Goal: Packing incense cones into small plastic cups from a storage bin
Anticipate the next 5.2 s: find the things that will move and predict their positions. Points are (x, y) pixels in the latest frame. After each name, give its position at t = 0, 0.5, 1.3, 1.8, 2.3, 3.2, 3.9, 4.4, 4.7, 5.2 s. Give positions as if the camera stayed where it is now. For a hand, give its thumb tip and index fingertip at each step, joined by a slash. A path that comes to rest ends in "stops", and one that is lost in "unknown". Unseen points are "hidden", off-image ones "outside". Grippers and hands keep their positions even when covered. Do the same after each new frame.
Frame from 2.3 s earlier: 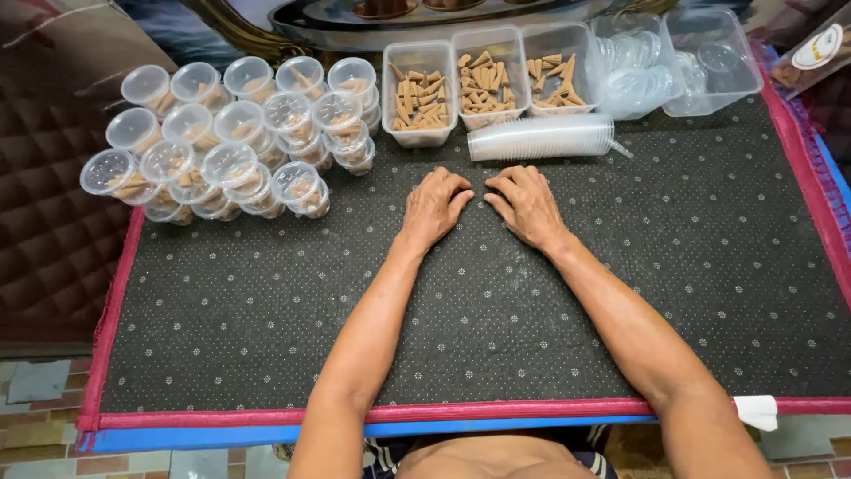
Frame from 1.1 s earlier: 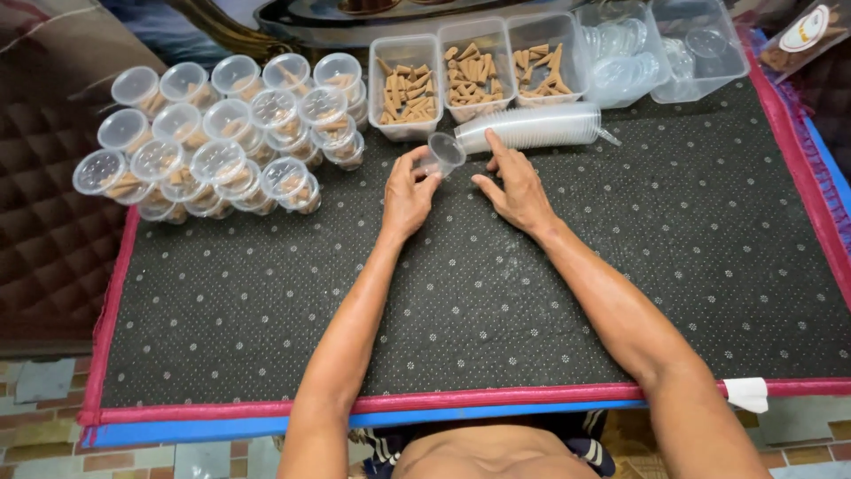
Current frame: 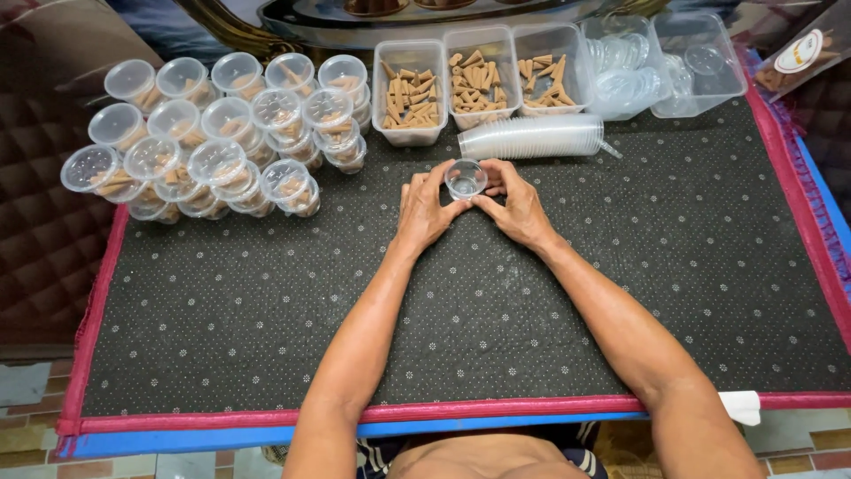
small clear plastic cup: (465, 180) (466, 180) (467, 181) (466, 181) (464, 180) (452, 185) (447, 179) stops
brown incense cone: hidden hidden hidden (529, 60) (464, 171) (445, 188) (445, 188) (445, 188) (445, 188) hidden
brown incense cone: hidden hidden hidden hidden hidden hidden hidden hidden (471, 59) (431, 181)
left hand: (469, 208)/(454, 163) (470, 207)/(455, 160) (469, 208)/(457, 161) (469, 208)/(455, 161) (468, 206)/(454, 162) (462, 208)/(440, 163) (457, 204)/(432, 155) stops
right hand: (470, 198)/(480, 162) (565, 67)/(552, 60) (537, 93)/(522, 88) (525, 71)/(534, 57) (476, 176)/(474, 162) (474, 175)/(473, 157) (468, 96)/(464, 80) (477, 80)/(467, 72) (489, 79)/(478, 77) (464, 169)/(462, 159)

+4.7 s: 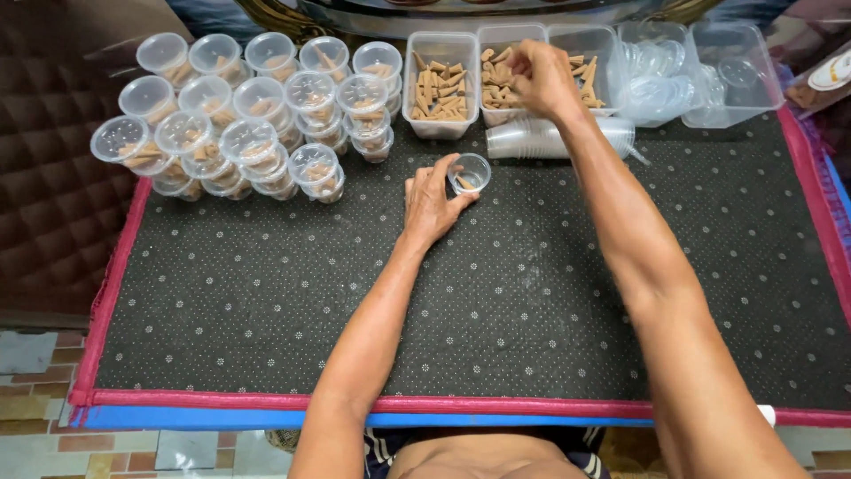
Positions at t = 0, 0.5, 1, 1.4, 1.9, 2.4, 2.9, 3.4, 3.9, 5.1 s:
small clear plastic cup: (468, 176) (468, 173) (461, 176) (458, 175) (449, 172) stops
brown incense cone: (503, 56) (453, 176) (453, 176) (453, 176) (453, 176) (453, 176) (453, 176) hidden hidden hidden
brown incense cone: hidden hidden hidden hidden hidden hidden (453, 138) (453, 174) (453, 174) hidden
left hand: (476, 200)/(459, 155) (476, 199)/(459, 155) (472, 201)/(448, 150) (468, 200)/(446, 152) (459, 196)/(436, 148) (460, 195)/(437, 149) (462, 192)/(438, 148) (455, 195)/(440, 150) stops
right hand: (520, 77)/(510, 74) (490, 166)/(489, 156) (484, 185)/(484, 163) (490, 163)/(487, 151) (431, 105)/(419, 82) (429, 110)/(420, 100) (454, 133)/(453, 126) (480, 165)/(469, 145) (469, 182)/(469, 156) (450, 107)/(447, 97)

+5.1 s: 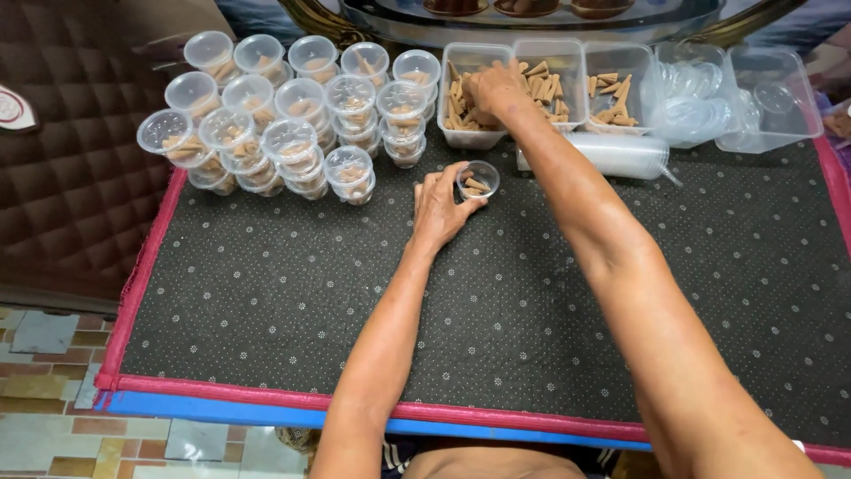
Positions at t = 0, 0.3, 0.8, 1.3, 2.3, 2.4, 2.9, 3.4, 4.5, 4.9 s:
small clear plastic cup: (476, 182) (477, 183) (478, 182) (484, 183) (526, 194) (526, 194) (525, 193) (523, 192) (531, 191) (531, 191)
round clear plastic lid: hidden hidden hidden hidden hidden hidden hidden hidden (591, 165) (548, 204)
brown incense cone: hidden hidden hidden (493, 147) (525, 197) (525, 197) (525, 197) (525, 197) hidden hidden
left hand: (484, 203)/(469, 165) (485, 204)/(469, 165) (486, 205)/(469, 165) (487, 206)/(474, 167) (519, 222)/(514, 168) (520, 220)/(514, 170) (520, 220)/(514, 171) (516, 218)/(513, 171) (533, 208)/(535, 165) (533, 209)/(536, 204)
right hand: (477, 118)/(475, 108) (484, 113)/(478, 111) (479, 112)/(476, 109) (498, 137)/(498, 136) (530, 216)/(548, 178) (529, 216)/(546, 178) (535, 218)/(545, 175) (648, 75)/(668, 67) (601, 154)/(591, 163) (563, 189)/(546, 178)

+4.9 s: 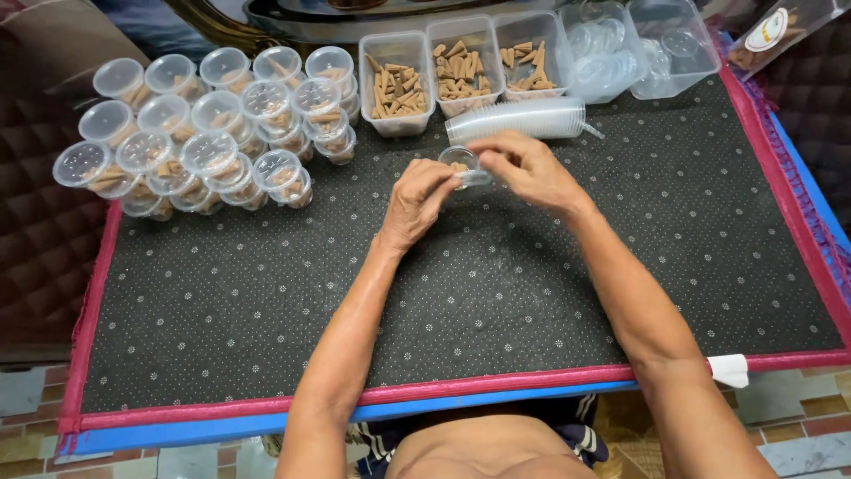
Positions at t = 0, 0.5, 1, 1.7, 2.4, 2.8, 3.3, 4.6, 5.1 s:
round clear plastic lid: (473, 174) (464, 188) (465, 193) (468, 196) (465, 194) (461, 184) (464, 192) (464, 185) (462, 179)
right hand: (483, 157)/(467, 150) (466, 187)/(462, 182) (469, 194)/(468, 185) (465, 189)/(462, 185) (470, 179)/(466, 175) (475, 174)/(474, 169) (458, 188)/(455, 180) (468, 183)/(468, 178) (473, 173)/(474, 171)

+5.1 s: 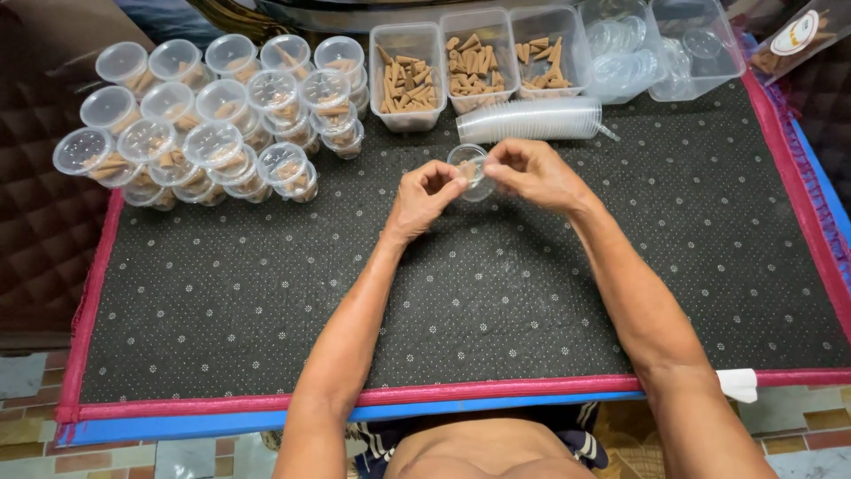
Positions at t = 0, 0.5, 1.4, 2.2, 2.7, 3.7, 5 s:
round clear plastic lid: (475, 180) (476, 183) (473, 175) (475, 178) (470, 171) (472, 168) (515, 141)
left hand: (471, 182)/(466, 178) (471, 190)/(466, 183) (465, 182)/(460, 175) (468, 185)/(464, 178) (467, 181)/(462, 174) (468, 182)/(461, 174) (472, 189)/(448, 139)
right hand: (487, 174)/(488, 172) (480, 183)/(480, 179) (487, 173)/(487, 168) (487, 175)/(485, 169) (489, 171)/(486, 164) (487, 169)/(488, 162) (533, 131)/(531, 124)

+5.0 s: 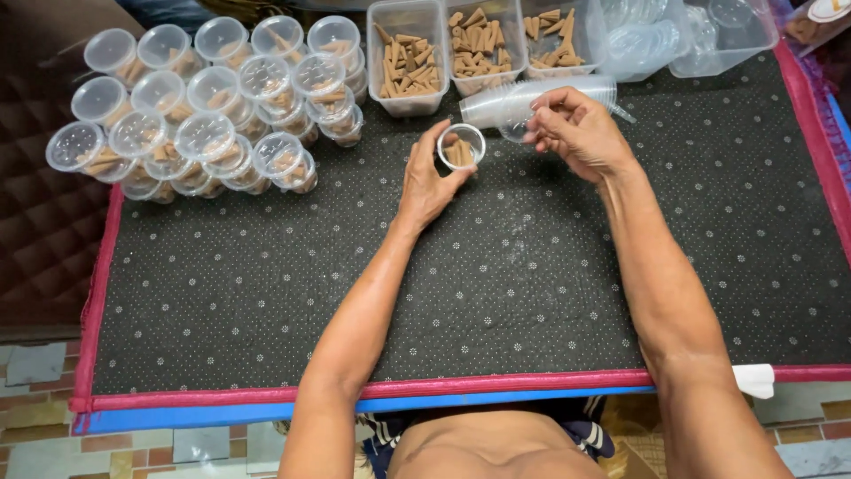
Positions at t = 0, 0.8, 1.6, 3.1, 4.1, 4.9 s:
small clear plastic cup: (460, 148) (430, 135) (467, 147) (477, 159) (465, 141) (465, 147)
round clear plastic lid: (519, 122) (522, 124) (470, 142) (477, 157) (465, 137) (465, 143)
left hand: (474, 174)/(448, 121) (450, 148)/(410, 111) (479, 168)/(454, 113) (467, 152)/(461, 150) (462, 149)/(448, 118) (461, 149)/(449, 121)
right hand: (538, 111)/(535, 104) (539, 113)/(538, 109) (479, 153)/(493, 136) (482, 136)/(486, 130) (486, 135)/(482, 119) (467, 160)/(482, 128)

